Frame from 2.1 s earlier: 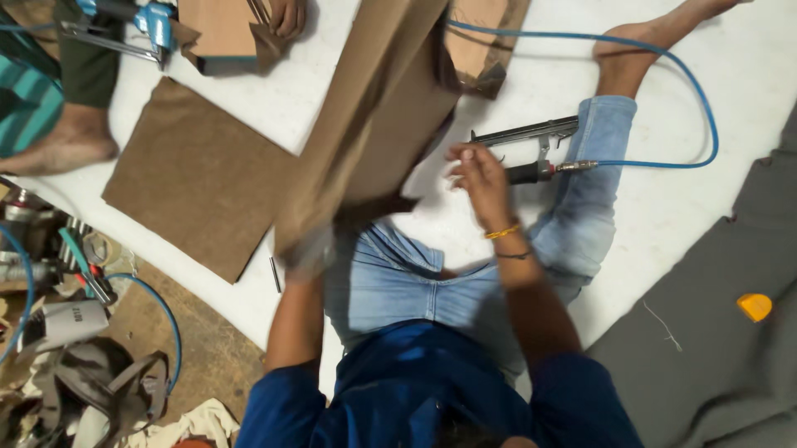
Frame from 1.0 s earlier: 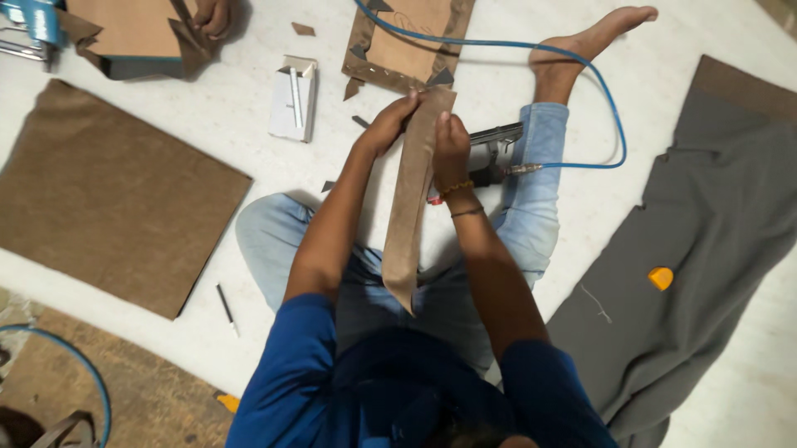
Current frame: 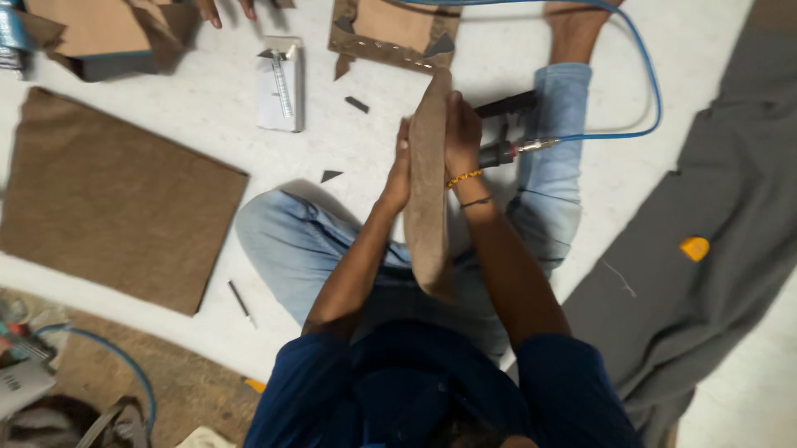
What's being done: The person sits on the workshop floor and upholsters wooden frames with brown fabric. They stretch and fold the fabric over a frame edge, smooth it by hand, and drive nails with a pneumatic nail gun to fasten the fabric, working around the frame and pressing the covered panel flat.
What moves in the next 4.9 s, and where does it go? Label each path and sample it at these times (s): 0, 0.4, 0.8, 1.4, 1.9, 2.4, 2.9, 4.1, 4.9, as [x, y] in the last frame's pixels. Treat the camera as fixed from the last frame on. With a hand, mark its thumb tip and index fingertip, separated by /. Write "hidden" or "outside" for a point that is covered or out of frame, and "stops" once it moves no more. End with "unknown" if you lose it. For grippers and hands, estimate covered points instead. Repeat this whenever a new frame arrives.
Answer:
brown fabric-covered wooden panel: [428, 184] [424, 205] [426, 192] [428, 186] [405, 200] [405, 197] [388, 174] [383, 174] [392, 170]
grey and red pneumatic nail gun with blue hose: [501, 134] [501, 134] [501, 134] [501, 134] [501, 134] [501, 134] [476, 132] [457, 89] [471, 133]
left hand: [407, 131]/[407, 108] [443, 135]/[421, 84] [403, 137]/[405, 114] [393, 137]/[393, 112] [443, 115]/[430, 71] [405, 144]/[420, 95] [373, 135]/[389, 88] [363, 136]/[378, 96] [390, 127]/[383, 96]
right hand: [454, 83]/[445, 97] [438, 87]/[425, 105] [441, 89]/[429, 109] [453, 85]/[433, 102] [451, 91]/[429, 106] [434, 82]/[414, 93] [468, 150]/[461, 135] [455, 111]/[458, 80] [427, 107]/[404, 111]

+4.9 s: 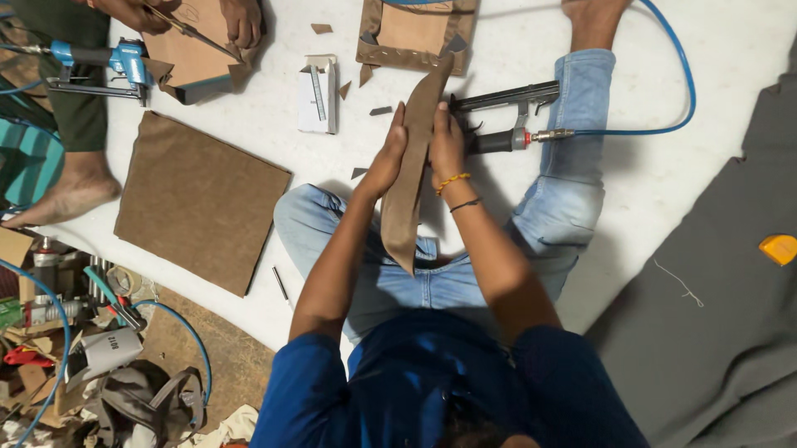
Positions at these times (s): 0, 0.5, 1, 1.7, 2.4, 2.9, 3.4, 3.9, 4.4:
brown fabric-covered wooden panel: [412, 162] [407, 165] [406, 164] [389, 150] [375, 158] [378, 160] [381, 143] [401, 147] [399, 155]
grey and red pneumatic nail gun with blue hose: [496, 124] [496, 124] [496, 124] [486, 123] [420, 111] [416, 129] [466, 104] [477, 120] [477, 120]
left hand: [404, 119]/[403, 95] [395, 107]/[401, 87] [420, 147]/[417, 102] [369, 149]/[384, 100] [361, 149]/[369, 113] [362, 141]/[365, 130] [381, 159]/[356, 106] [417, 198]/[377, 137] [384, 117]/[410, 126]
right hand: [441, 101]/[424, 109] [436, 105]/[417, 113] [430, 105]/[413, 106] [479, 142]/[475, 127] [430, 133]/[435, 126] [426, 151]/[432, 143] [468, 127]/[464, 107] [416, 137]/[403, 136] [414, 127]/[397, 135]

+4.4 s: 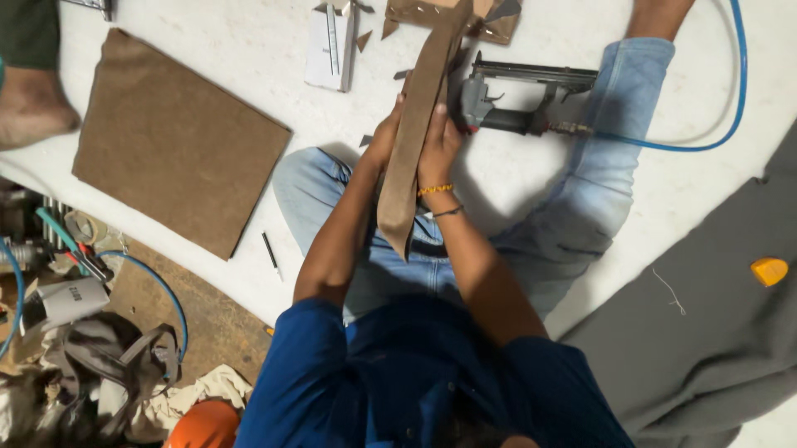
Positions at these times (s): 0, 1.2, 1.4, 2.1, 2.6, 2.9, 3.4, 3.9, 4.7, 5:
brown fabric-covered wooden panel: [416, 127] [402, 120] [397, 120] [395, 130] [425, 94] [450, 105] [446, 116] [439, 126] [426, 111] [421, 108]
grey and red pneumatic nail gun with blue hose: [508, 100] [505, 97] [495, 87] [446, 109] [517, 98] stops
left hand: [406, 79]/[429, 91] [373, 148]/[395, 99] [366, 145]/[384, 97] [363, 149]/[384, 116] [428, 139]/[391, 75] [445, 183]/[421, 127] [415, 121]/[423, 92] [412, 137]/[418, 102] [417, 175]/[423, 128] [393, 181]/[410, 120]
right hand: [442, 100]/[419, 104] [494, 126]/[496, 108] [488, 107]/[508, 76] [444, 127]/[448, 112] [514, 123]/[507, 113] [467, 133]/[451, 140] [463, 141]/[444, 131] [457, 146]/[437, 144] [431, 143]/[415, 140] [439, 124]/[452, 121]

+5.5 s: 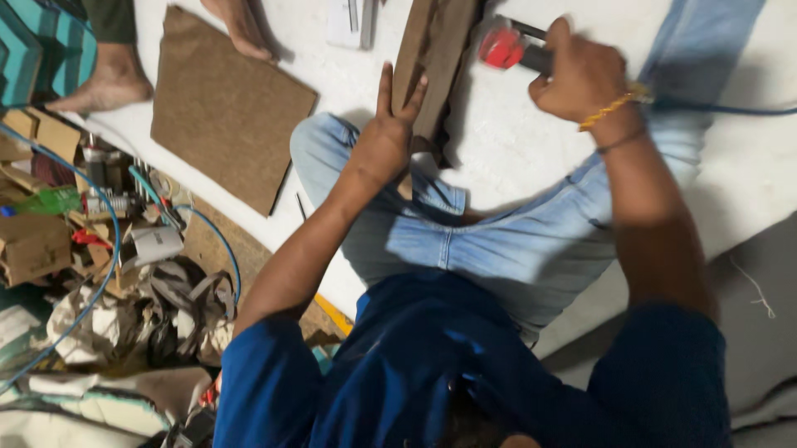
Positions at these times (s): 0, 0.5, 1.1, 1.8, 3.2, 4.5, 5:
brown fabric-covered wooden panel: [436, 62] [431, 61] [422, 63] [429, 67] [470, 65] [445, 75] [436, 69]
grey and red pneumatic nail gun with blue hose: [523, 47] [468, 112] [491, 75] [452, 122] [517, 47] stops
left hand: [397, 133]/[423, 79] [398, 125]/[410, 102] [392, 120]/[413, 75] [384, 111]/[375, 50] [481, 97]/[452, 26] [415, 130]/[412, 86] [418, 130]/[396, 96]
right hand: [542, 79]/[551, 47] [472, 132]/[475, 107] [486, 103]/[494, 93] [458, 141]/[464, 120] [480, 116]/[466, 135] [442, 131]/[433, 130] [454, 106]/[456, 109]

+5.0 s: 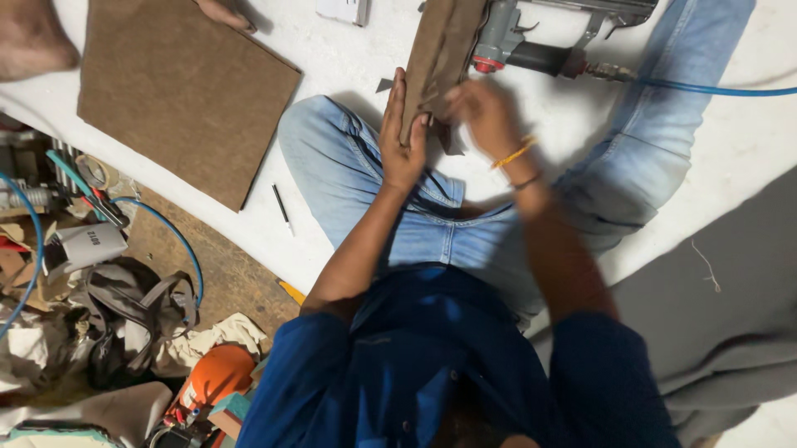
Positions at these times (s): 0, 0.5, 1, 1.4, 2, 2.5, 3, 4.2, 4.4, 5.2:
brown fabric-covered wooden panel: [443, 52] [445, 10] [468, 0] outside outside outside outside [523, 138] [509, 165] [519, 190]
grey and red pneumatic nail gun with blue hose: [538, 35] [532, 36] [453, 101] [460, 103] [469, 81] [462, 79] [763, 64] [734, 162] stops
left hand: [419, 118]/[398, 79] [393, 73]/[372, 35] [411, 66]/[398, 15] [420, 59]/[398, 8] [419, 71]/[421, 56] [417, 74]/[419, 65] [449, 59]/[416, 2] [465, 204]/[482, 168] [483, 114]/[490, 79] [549, 229]/[561, 213]
right hand: [453, 93]/[454, 96] [546, 58]/[553, 31] [466, 133]/[466, 116] [471, 135]/[474, 121] [476, 116]/[475, 95] [473, 111]/[480, 97] [748, 111]/[770, 82] [515, 172]/[534, 122] [492, 201]/[512, 142] [582, 238]/[581, 223]

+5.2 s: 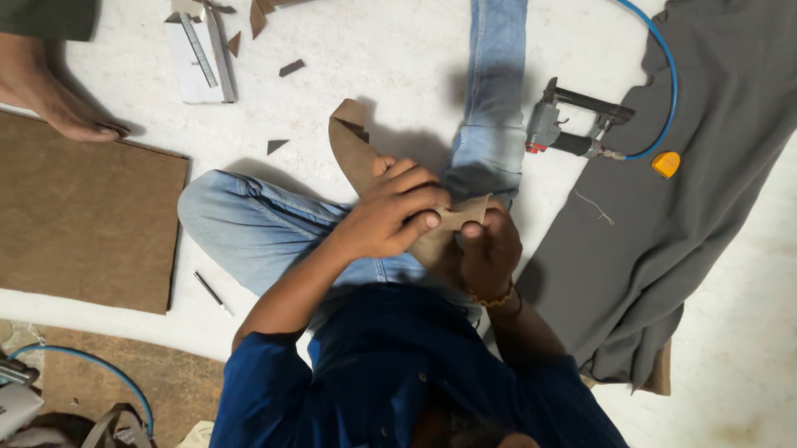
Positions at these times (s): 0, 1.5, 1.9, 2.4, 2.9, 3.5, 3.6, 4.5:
brown fabric-covered wooden panel: [405, 199] [393, 204] [401, 203] [395, 200] [399, 191] [365, 180] [364, 173] [403, 160]
left hand: [438, 222]/[444, 206] [417, 132]/[406, 143] [438, 132]/[422, 141] [404, 147]/[417, 180] [405, 161]/[422, 164] [373, 181]/[375, 101] [364, 169]/[381, 86] [390, 155]/[423, 99]
right hand: [468, 220]/[466, 209] [440, 101]/[416, 120] [457, 106]/[447, 129] [421, 196]/[438, 199] [424, 205]/[432, 205] [381, 135]/[382, 154] [382, 128]/[383, 145] [419, 140]/[411, 146]

